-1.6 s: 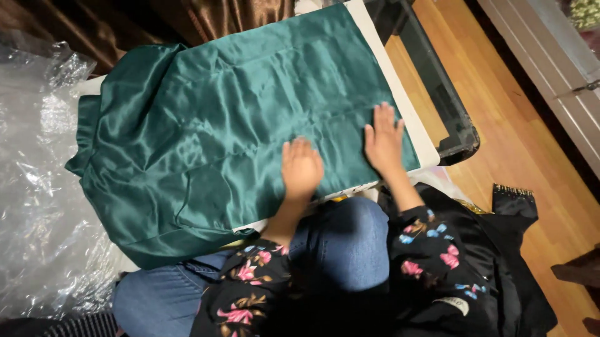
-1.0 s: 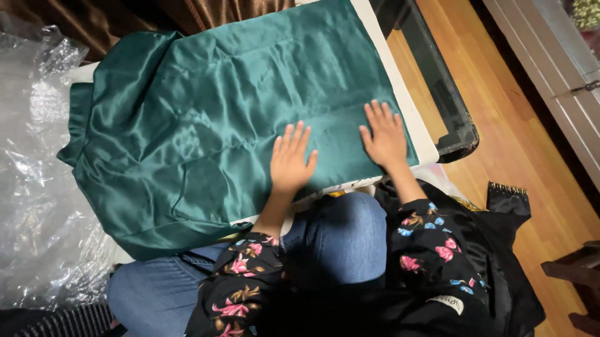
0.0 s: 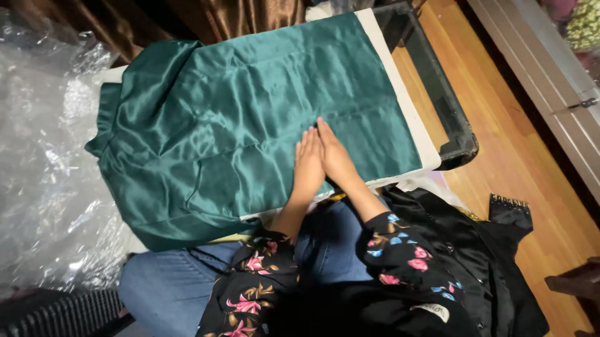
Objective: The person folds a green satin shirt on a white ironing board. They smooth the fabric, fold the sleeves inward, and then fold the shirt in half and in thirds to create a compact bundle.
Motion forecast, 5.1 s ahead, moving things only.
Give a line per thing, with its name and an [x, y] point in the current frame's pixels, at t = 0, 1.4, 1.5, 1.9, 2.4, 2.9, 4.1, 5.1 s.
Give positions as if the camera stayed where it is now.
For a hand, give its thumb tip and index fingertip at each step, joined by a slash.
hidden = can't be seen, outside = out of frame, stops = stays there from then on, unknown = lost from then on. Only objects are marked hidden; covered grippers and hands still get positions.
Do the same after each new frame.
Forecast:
green satin shirt: [258, 131] [258, 131] [258, 131] [258, 131] [258, 131] [263, 147] [265, 133] [268, 114]
left hand: [321, 151]/[317, 131] [211, 187]/[198, 168] [206, 187]/[192, 170] [225, 192]/[222, 174] [205, 231]/[161, 233] [194, 243]/[148, 266] [172, 209]/[187, 198] [268, 176]/[255, 154]
right hand: [320, 144]/[319, 121] [293, 165]/[295, 142] [295, 162]/[303, 141] [224, 194]/[217, 173] [237, 187]/[232, 168] [237, 185]/[230, 165] [288, 195]/[270, 182] [332, 164]/[327, 151]

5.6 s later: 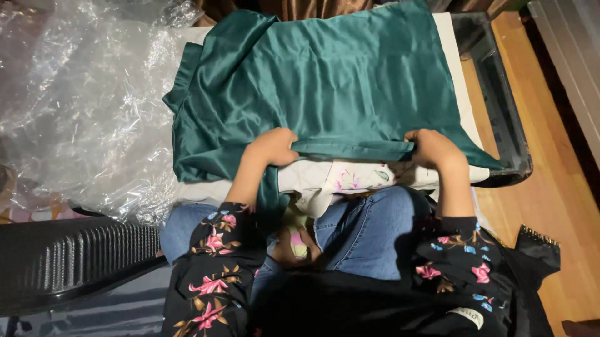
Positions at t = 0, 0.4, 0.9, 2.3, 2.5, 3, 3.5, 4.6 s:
green satin shirt: [319, 89] [309, 86] [306, 91] [306, 98] [308, 99] [301, 99] [301, 99] [316, 90]
left hand: [296, 156]/[291, 153] [291, 97]/[281, 81] [357, 139]/[357, 117] [338, 149]/[331, 139] [369, 127]/[374, 113] [373, 128]/[375, 102] [373, 131]/[374, 102] [307, 110]/[297, 102]
right hand: [414, 160]/[405, 145] [435, 79]/[429, 72] [362, 121]/[358, 96] [379, 161]/[374, 124] [379, 114]/[373, 93] [433, 108]/[444, 92] [423, 103]/[430, 83] [352, 120]/[361, 101]

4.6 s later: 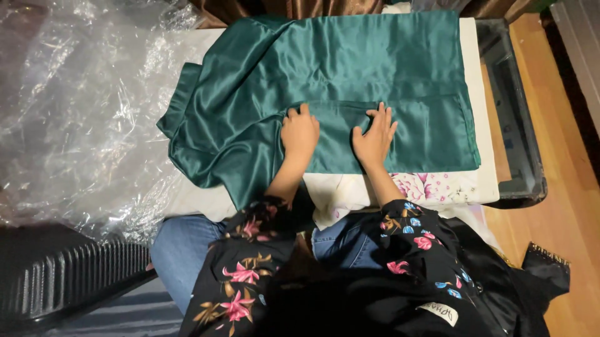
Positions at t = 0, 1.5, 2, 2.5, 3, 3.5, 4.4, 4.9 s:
left hand: [314, 120]/[304, 111] [365, 136]/[368, 112] [316, 147]/[326, 142] [238, 186]/[226, 203] [213, 110]/[212, 114] [183, 137]/[151, 131] [249, 158]/[234, 177] [292, 129]/[287, 128]
right hand: [358, 132]/[368, 113] [413, 117]/[418, 99] [328, 131]/[319, 112] [282, 147]/[295, 153] [282, 162]/[295, 170] [288, 166]/[284, 141] [304, 164]/[315, 167] [360, 107]/[376, 76]

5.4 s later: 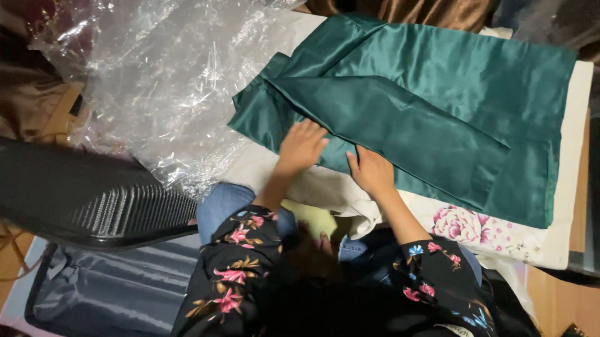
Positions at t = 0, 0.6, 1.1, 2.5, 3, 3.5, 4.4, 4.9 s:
left hand: [326, 140]/[326, 128] [315, 165]/[325, 139] [280, 137]/[271, 125] [270, 142]/[267, 139] [317, 147]/[309, 134] [344, 143]/[349, 135] [350, 146]/[353, 137] [308, 136]/[301, 123]
right hand: [349, 157]/[357, 156] [334, 166]/[323, 146] [337, 174]/[326, 161] [324, 164]/[323, 146] [335, 153]/[346, 153] [355, 137]/[359, 146] [352, 141]/[354, 152] [357, 149]/[361, 153]

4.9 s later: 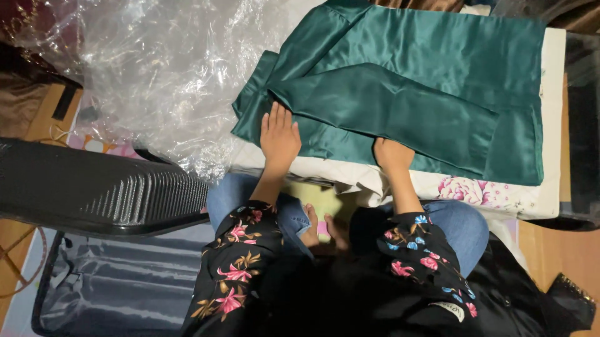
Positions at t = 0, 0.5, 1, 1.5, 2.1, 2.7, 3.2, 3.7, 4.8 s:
left hand: [297, 122]/[289, 110] [318, 143]/[317, 121] [328, 143]/[326, 123] [294, 142]/[289, 122] [300, 142]/[284, 120] [351, 148]/[347, 134] [387, 153]/[386, 142] [443, 159]/[436, 152] [353, 156]/[351, 144]
right hand: [349, 131]/[353, 134] [340, 138]/[351, 138] [359, 145]/[363, 139] [337, 150]/[341, 139] [320, 147]/[320, 131] [394, 148]/[396, 147] [418, 153]/[424, 139] [456, 150]/[465, 128] [344, 156]/[333, 141]

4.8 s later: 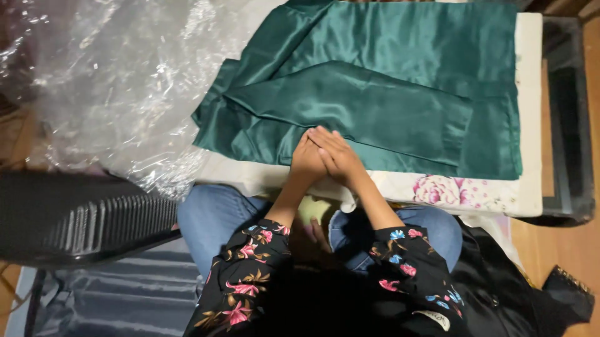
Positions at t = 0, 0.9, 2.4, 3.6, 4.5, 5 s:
green satin shirt: [370, 86] [370, 86] [362, 96] stops
left hand: [331, 150]/[328, 137] [287, 162]/[300, 133] [288, 128]/[293, 117] [294, 147]/[273, 121] [326, 134]/[324, 110] [297, 121]/[288, 97]
right hand: [320, 150]/[309, 135] [336, 164]/[328, 136] [357, 147]/[353, 137] [332, 149]/[332, 127] [335, 132]/[340, 108] [378, 116]/[392, 96]

